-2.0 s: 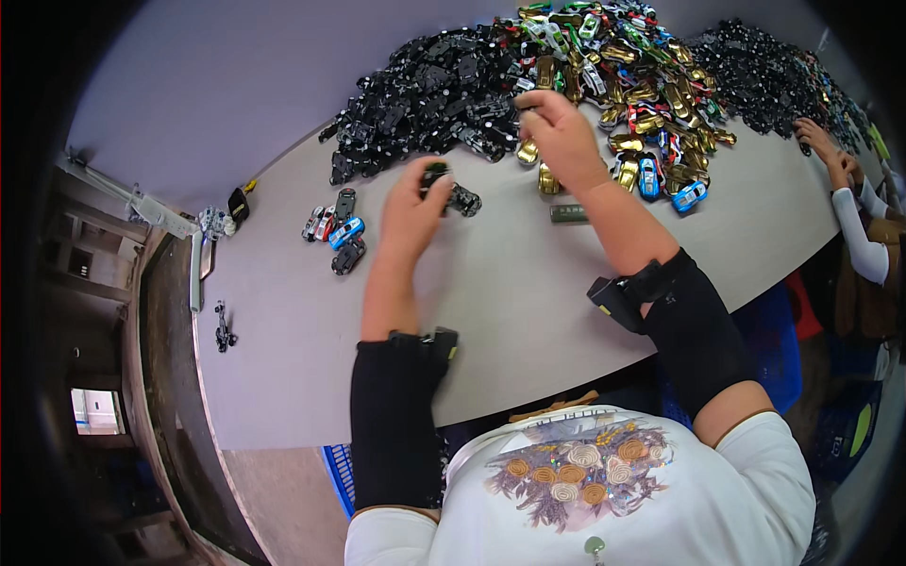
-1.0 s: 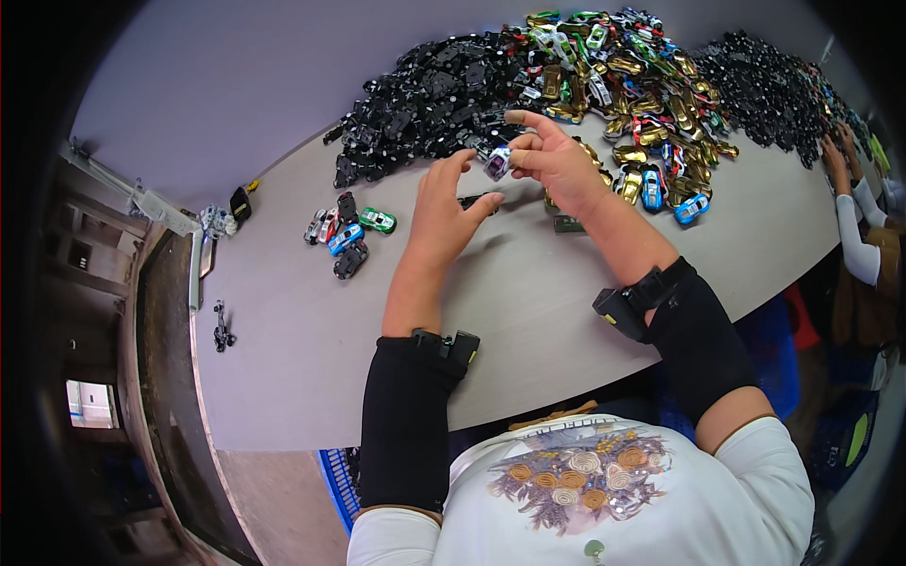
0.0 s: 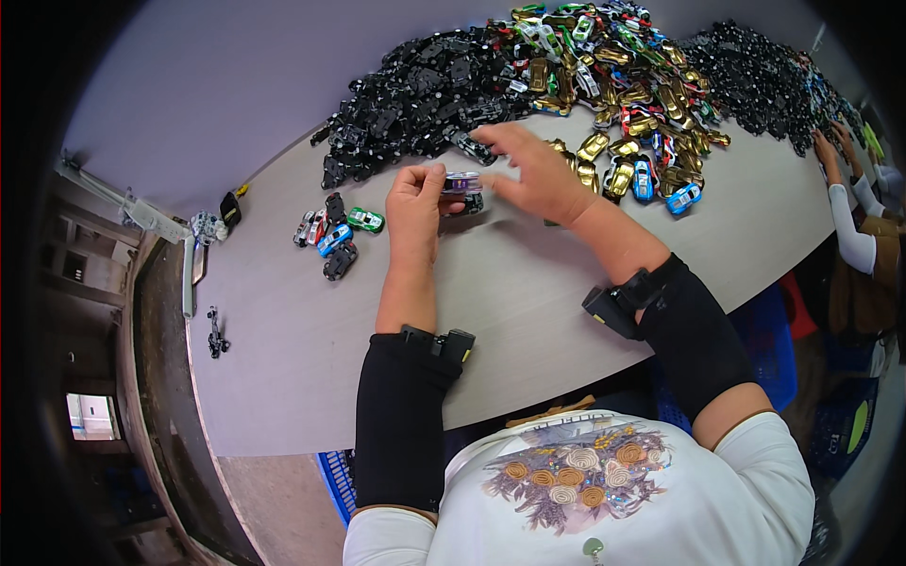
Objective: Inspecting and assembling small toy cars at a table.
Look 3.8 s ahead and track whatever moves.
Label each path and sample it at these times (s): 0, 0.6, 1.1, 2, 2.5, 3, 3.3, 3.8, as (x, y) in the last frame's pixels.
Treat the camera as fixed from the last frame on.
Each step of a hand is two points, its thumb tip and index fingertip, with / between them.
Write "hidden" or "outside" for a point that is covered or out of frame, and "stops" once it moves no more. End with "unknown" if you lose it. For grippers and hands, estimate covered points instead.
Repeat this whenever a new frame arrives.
purple and white car shell: (462, 183) (474, 153) (471, 171) (464, 173) (463, 183) (460, 184) (454, 195) hidden
black car chassis: (466, 204) (462, 204) (438, 170) (457, 186) (459, 193) (458, 194) (451, 193) (448, 191)
left hand: (437, 164)/(441, 171) (464, 217)/(453, 193) (439, 176)/(423, 155) (452, 178)/(452, 153) (455, 175)/(462, 163) (454, 174)/(460, 173) (458, 174)/(448, 181) (460, 171)/(442, 184)
right hand: (490, 176)/(478, 137) (485, 174)/(482, 139) (483, 189)/(472, 160) (475, 192)/(461, 155) (474, 210)/(461, 166) (476, 205)/(467, 183) (471, 215)/(478, 200) (472, 207)/(465, 196)

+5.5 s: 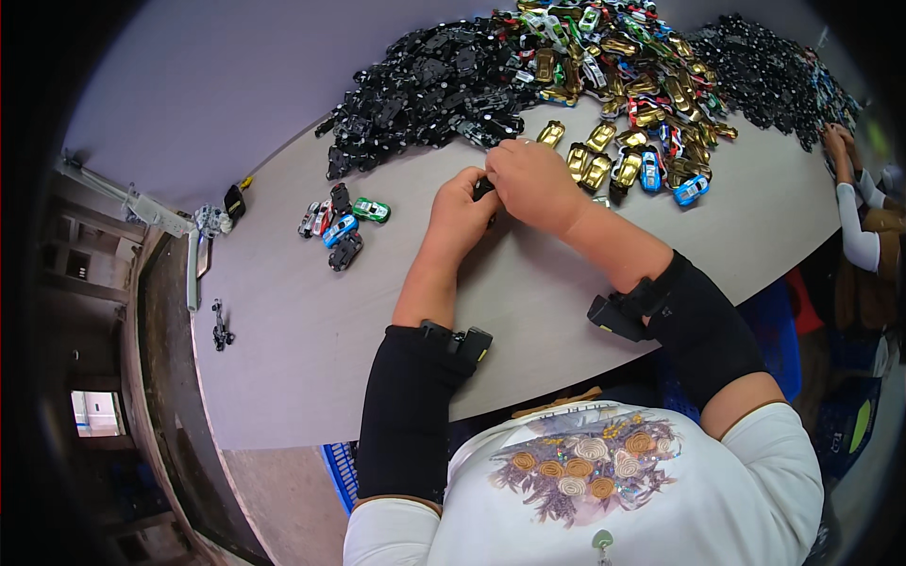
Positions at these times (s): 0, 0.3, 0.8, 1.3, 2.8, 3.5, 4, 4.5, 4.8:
dark blue and white car shell: hidden hidden hidden hidden hidden (506, 166) (519, 227) (481, 181) (458, 175)
black car chassis: hidden hidden hidden hidden hidden (444, 205) (451, 190) stops
black car chassis: hidden hidden hidden hidden (525, 115) (467, 184) stops
left hand: (503, 192)/(498, 186) (505, 185)/(500, 186) (367, 198)/(360, 169) (383, 259)/(370, 219) (494, 147)/(511, 121) (435, 242)/(437, 230) (450, 204)/(439, 188) (466, 176)/(471, 172) (463, 190)/(464, 174)
right hand: (494, 173)/(498, 172) (497, 146)/(499, 146) (516, 216)/(496, 211) unknown

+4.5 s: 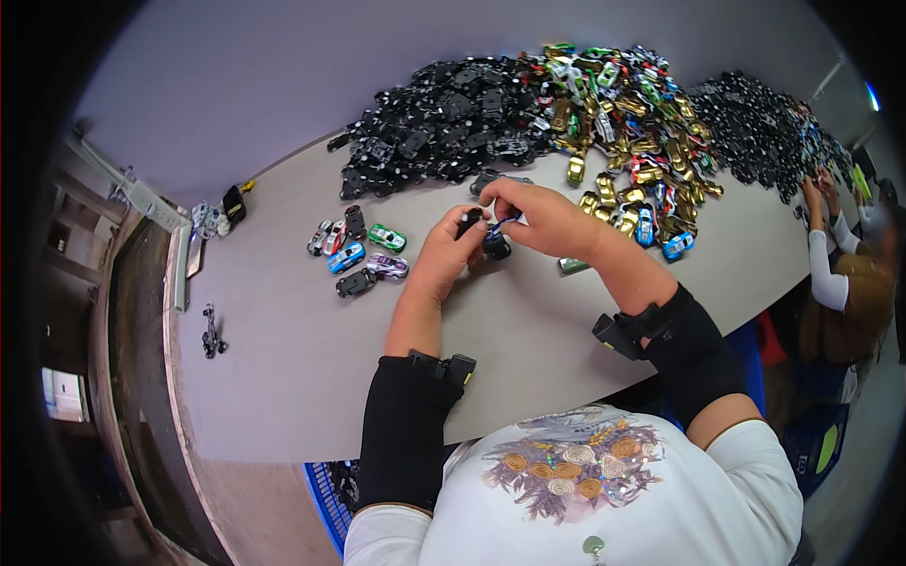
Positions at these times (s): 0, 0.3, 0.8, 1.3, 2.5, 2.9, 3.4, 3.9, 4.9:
dark blue and white car shell: (498, 226) (482, 220) (469, 215) (479, 197) (473, 210) (472, 212) (465, 216) (465, 233) hidden
left hand: (483, 219)/(485, 214) (477, 231)/(478, 215) (477, 229)/(476, 215) (452, 220)/(457, 203) (467, 219)/(457, 192) (469, 219)/(462, 194) (458, 212)/(459, 201) (468, 216)/(456, 220) (466, 212)/(455, 215)
right hand: (507, 231)/(487, 206) (486, 221)/(471, 195) (481, 235)/(478, 197) (494, 214)/(490, 181) (486, 229)/(478, 198) (485, 232)/(476, 201) (483, 235)/(470, 201) (480, 251)/(470, 220) (480, 235)/(477, 220)

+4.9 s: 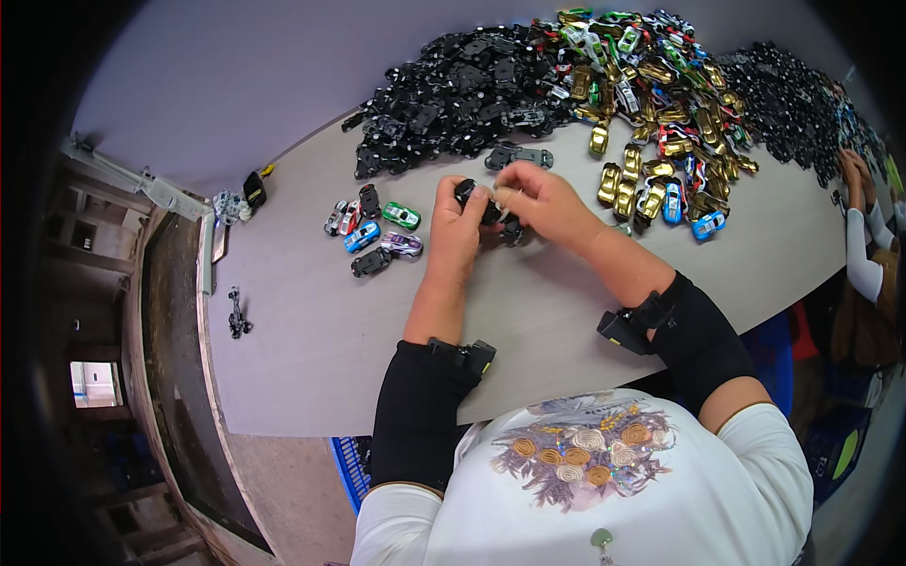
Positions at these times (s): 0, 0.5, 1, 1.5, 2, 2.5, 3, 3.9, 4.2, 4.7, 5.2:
black car chassis: (477, 201) (498, 209) (503, 210) (448, 221) (399, 233) stops
black car chassis: (512, 229) (512, 229) (512, 229) (512, 229) (520, 184) (504, 181) (514, 182) (512, 193) (520, 192) (529, 189) (507, 179)
lime green and silver car shell: hidden hidden hidden hidden (548, 170) (518, 185) (526, 177) (523, 190) (533, 185) (535, 171) (516, 173)
left hand: (482, 186)/(472, 189) (512, 207)/(509, 194) (517, 204)/(517, 201) (419, 205)/(408, 176) (511, 191)/(517, 177) (512, 182)/(503, 168) (519, 185)/(517, 167) (518, 195)/(517, 181) (522, 194)/(523, 176) (527, 191)/(533, 173) (485, 171)/(501, 155)
right hand: (498, 210)/(495, 194) (507, 193)/(509, 191) (533, 153)/(531, 151) (603, 154)/(594, 134) (573, 152)/(555, 129) (536, 177)/(537, 155) (530, 200)/(532, 166) (532, 182)/(525, 175) (539, 172)/(534, 174) (546, 174)/(540, 166) (533, 194)/(528, 162)

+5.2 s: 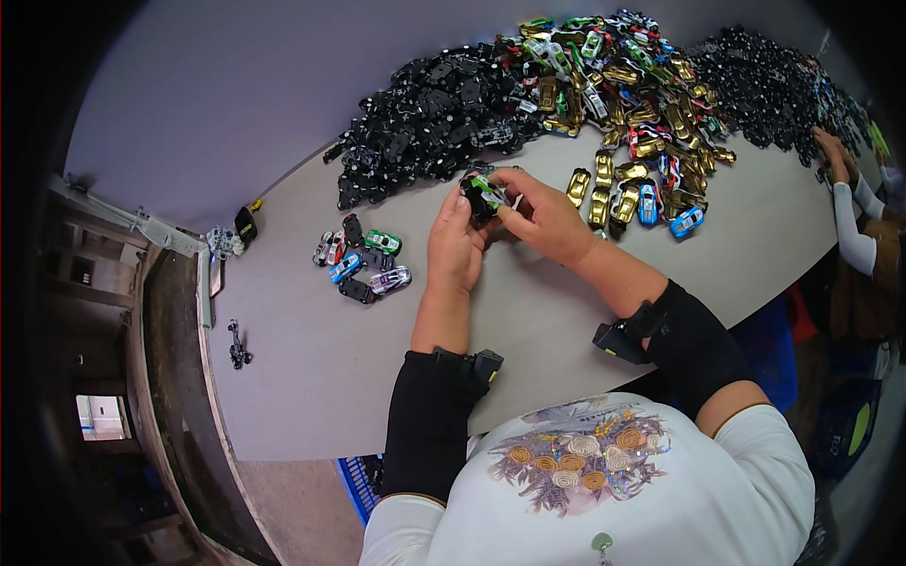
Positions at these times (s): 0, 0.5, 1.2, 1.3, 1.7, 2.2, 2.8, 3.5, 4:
black car chassis: (474, 201) (482, 206) (482, 209) (481, 209) (478, 213) (476, 216) (479, 217) (499, 214) (501, 221)
lime green and silver car shell: (487, 192) (487, 195) (486, 201) (484, 201) (482, 204) (483, 213) (490, 208) (498, 203) (503, 210)
left hand: (457, 193)/(472, 175) (477, 198)/(475, 180) (478, 197)/(480, 187) (477, 197)/(480, 189) (479, 198)/(478, 196) (479, 197)/(473, 201) (492, 199)/(474, 205) (507, 212)/(509, 209) (512, 219)/(514, 220)
right hand: (505, 211)/(497, 180) (504, 210)/(496, 179) (503, 219)/(487, 184) (501, 217)/(485, 184) (496, 221)/(488, 196) (497, 232)/(485, 206) (500, 229)/(488, 207) (510, 192)/(509, 190) (513, 201)/(513, 199)

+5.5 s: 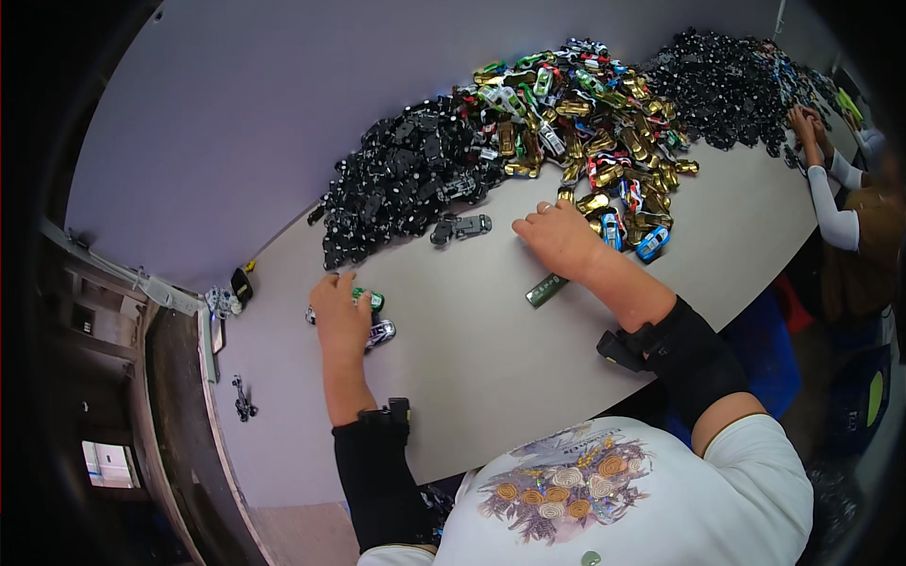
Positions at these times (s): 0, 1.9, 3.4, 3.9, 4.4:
dark grey car chassis: (471, 226) (462, 247) (467, 245) (472, 258) (468, 256)
left hand: (360, 296)/(351, 275) (474, 248)/(471, 239) (470, 242)/(465, 220) (469, 242)/(470, 230) (466, 239)/(467, 231)
right hand: (540, 240)/(527, 230) (493, 238)/(496, 222) (482, 253)/(477, 222) (493, 260)/(474, 223) (489, 264)/(469, 224)

